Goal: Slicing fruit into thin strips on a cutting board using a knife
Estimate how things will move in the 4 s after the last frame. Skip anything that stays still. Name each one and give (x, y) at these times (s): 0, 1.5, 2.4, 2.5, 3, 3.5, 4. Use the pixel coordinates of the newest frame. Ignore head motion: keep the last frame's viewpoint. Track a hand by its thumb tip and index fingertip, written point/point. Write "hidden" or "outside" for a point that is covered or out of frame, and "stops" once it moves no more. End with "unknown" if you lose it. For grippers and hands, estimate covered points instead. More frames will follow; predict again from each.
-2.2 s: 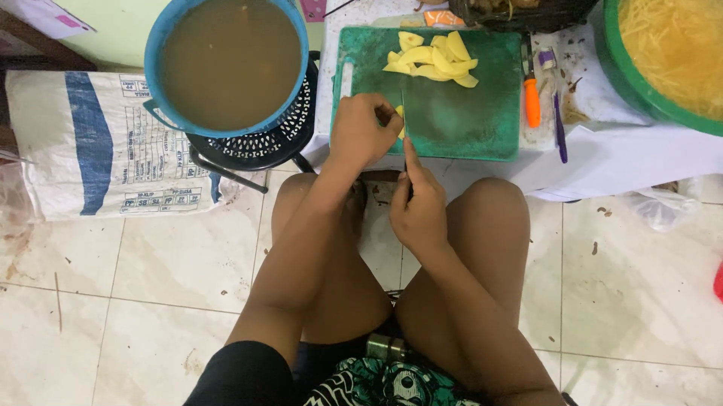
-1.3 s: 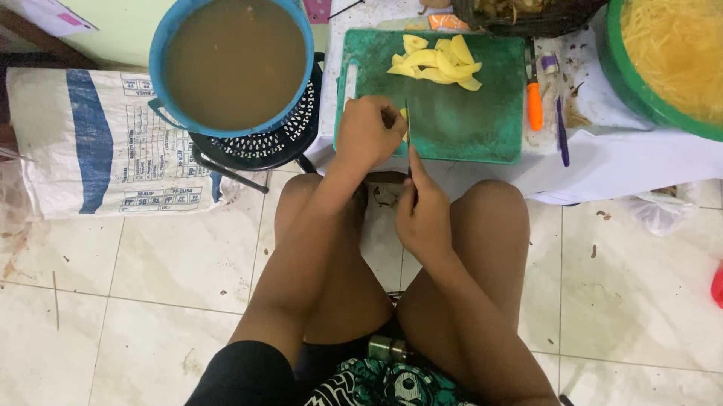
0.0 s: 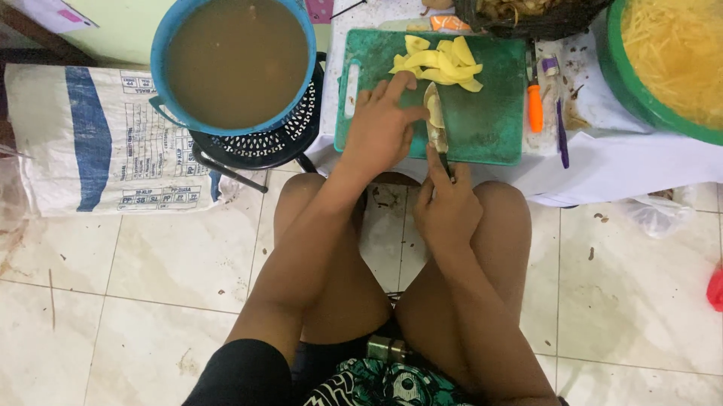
black-handled kitchen knife: (439, 133) (409, 143) (410, 147) (410, 146) (407, 147) (439, 137) (440, 138)
left hand: (404, 128)/(426, 122) (401, 119)/(392, 120) (401, 117)/(391, 120) (400, 116)/(391, 121) (399, 120)/(390, 121) (403, 116)/(425, 117) (400, 128)/(436, 113)
right hand: (431, 182)/(430, 146) (409, 184)/(411, 148) (411, 187)/(414, 150) (411, 189)/(414, 156) (409, 188)/(411, 154) (436, 176)/(432, 143) (433, 183)/(432, 148)

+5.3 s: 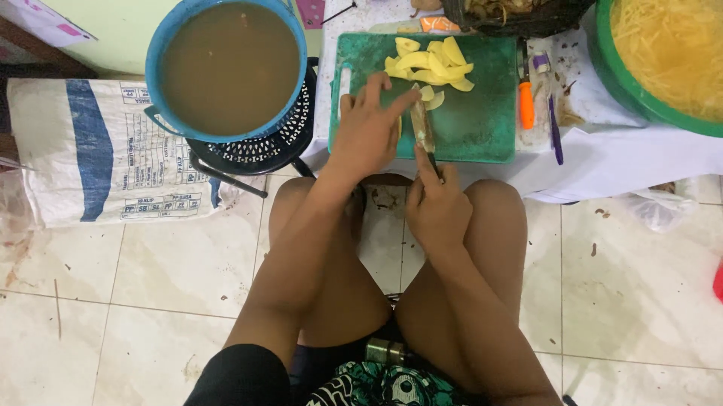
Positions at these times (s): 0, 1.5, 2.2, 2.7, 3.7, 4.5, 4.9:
black-handled kitchen knife: (426, 138) (403, 142) (401, 143) (399, 144) (398, 148) (430, 142) (434, 137)
left hand: (390, 121)/(414, 91) (388, 119)/(387, 119) (389, 120)/(389, 124) (386, 118)/(386, 121) (386, 118)/(385, 122) (385, 119)/(386, 122) (389, 119)/(415, 104)
right hand: (423, 181)/(419, 146) (408, 174)/(407, 141) (405, 180)/(404, 145) (405, 176)/(404, 143) (401, 182)/(403, 148) (436, 182)/(434, 150) (437, 181)/(428, 151)

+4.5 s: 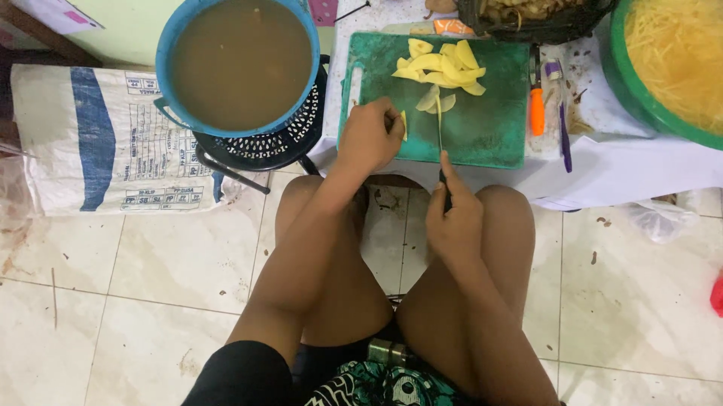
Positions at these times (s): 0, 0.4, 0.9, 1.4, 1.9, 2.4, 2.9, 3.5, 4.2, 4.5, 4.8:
black-handled kitchen knife: (441, 147) (444, 142) (446, 147) (440, 154) (415, 146) (417, 142) (417, 144) (412, 142) (411, 141) (415, 156) (438, 146)
yellow half-moon potato slice: hidden hidden hidden hidden hidden hidden hidden hidden hidden (410, 120) (436, 111)
left hand: (395, 121)/(396, 124) (400, 122)/(427, 108) (406, 135)/(442, 116) (398, 110)/(411, 87) (399, 116)/(402, 113) stops
right hand: (445, 187)/(445, 155) (445, 186)/(438, 156) (448, 189)/(435, 160) (440, 180)/(445, 150) (419, 177)/(416, 144) (425, 176)/(421, 143) (424, 176)/(418, 143) (420, 177)/(417, 144) (413, 171)/(413, 140) (421, 186)/(418, 153) (445, 184)/(440, 154)

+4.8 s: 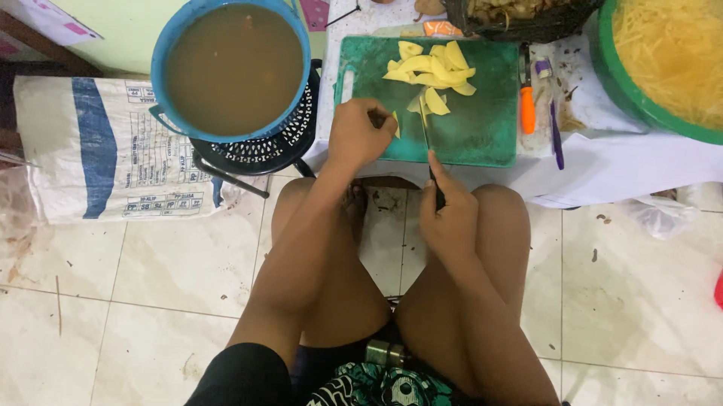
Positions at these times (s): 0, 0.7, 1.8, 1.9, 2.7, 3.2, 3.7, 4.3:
black-handled kitchen knife: (428, 147) (437, 145) (405, 144) (404, 144) (411, 144) (412, 147) (415, 149) (405, 148)
yellow half-moon potato slice: (424, 112) (442, 114) (437, 122) stops
left hand: (387, 120)/(391, 119) (406, 126)/(434, 103) (389, 122)/(390, 121) (388, 121)/(391, 121) (387, 125)/(389, 114) (391, 126)/(390, 113) (389, 129)/(398, 116) (395, 123)/(391, 124)
right hand: (437, 184)/(431, 154) (435, 183)/(432, 153) (413, 177)/(409, 145) (414, 178)/(408, 147) (423, 176)/(419, 146) (421, 178)/(417, 148) (428, 180)/(422, 151) (413, 179)/(410, 150)

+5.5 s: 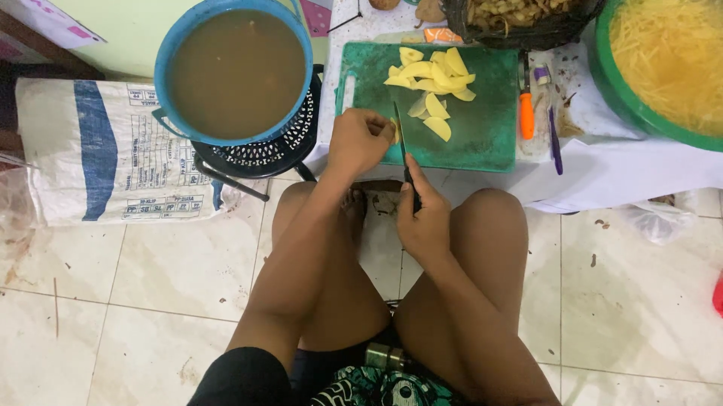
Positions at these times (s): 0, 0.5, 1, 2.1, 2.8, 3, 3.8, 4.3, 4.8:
black-handled kitchen knife: (403, 152) (400, 153) (399, 154) (405, 171) (420, 156) (422, 156) (492, 121) (469, 152) (481, 126)
peeled yellow potato chunk: (394, 130) (392, 132) (393, 132) (391, 131) (394, 127) (397, 124) (403, 126) (395, 114) (384, 79)
yellow half-moon potato slice: (436, 106) (436, 106) (436, 106) (436, 106) (436, 106) (436, 106) (436, 106) (436, 106) (450, 84)
yellow half-moon potato slice: (438, 127) (438, 127) (438, 127) (438, 127) (438, 127) (438, 127) (438, 127) (438, 127) (465, 95)
left hand: (388, 130)/(391, 129) (386, 129)/(389, 128) (386, 130)/(389, 131) (385, 130)/(389, 130) (403, 122)/(379, 99) (403, 118)/(382, 97) (405, 138)/(394, 120) (401, 120)/(401, 105) (385, 87)/(386, 68)
right hand: (411, 188)/(409, 157) (403, 189)/(403, 156) (404, 188)/(403, 156) (414, 205)/(410, 173) (426, 191)/(414, 168) (429, 193)/(418, 171) (515, 155)/(512, 141) (498, 158)/(488, 151) (515, 136)/(509, 128)

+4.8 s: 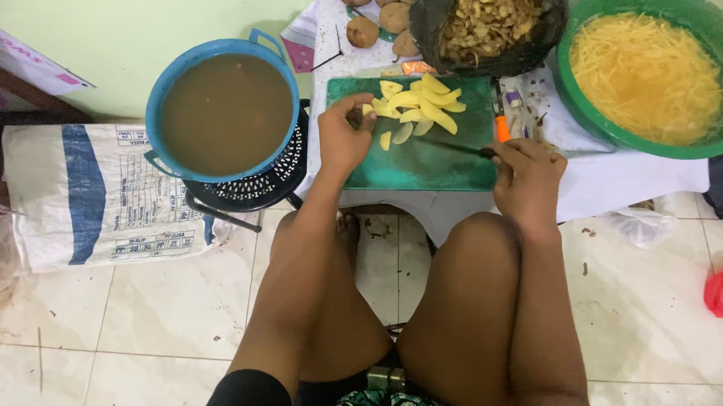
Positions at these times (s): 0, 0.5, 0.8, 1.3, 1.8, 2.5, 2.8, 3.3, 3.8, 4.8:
black-handled kitchen knife: (463, 149) (420, 124) (437, 124) (464, 153) (460, 160) (487, 154) (483, 154) (410, 178) (400, 183) (399, 180)
yellow half-moon potato slice: (445, 122) (428, 109) (435, 113) (441, 122) stops
small yellow potato wedge: hidden hidden hidden hidden (380, 115) (380, 116) (379, 124) (387, 160) stops
left hand: (370, 117)/(370, 101) (353, 104)/(352, 85) (359, 108)/(357, 90) (378, 114)/(377, 100) (381, 118)/(380, 108) (379, 120)/(382, 110) (374, 130)/(380, 112) (375, 166)/(384, 162) (383, 165)/(387, 165) (388, 165)/(388, 163)
right hand: (496, 157)/(489, 149) (452, 123)/(444, 118) (471, 133)/(458, 126) (499, 172)/(492, 161) (487, 174)/(488, 163) (517, 184)/(515, 167) (482, 190)/(495, 173) (421, 207)/(424, 187) (409, 211)/(404, 182) (408, 216)/(400, 184)

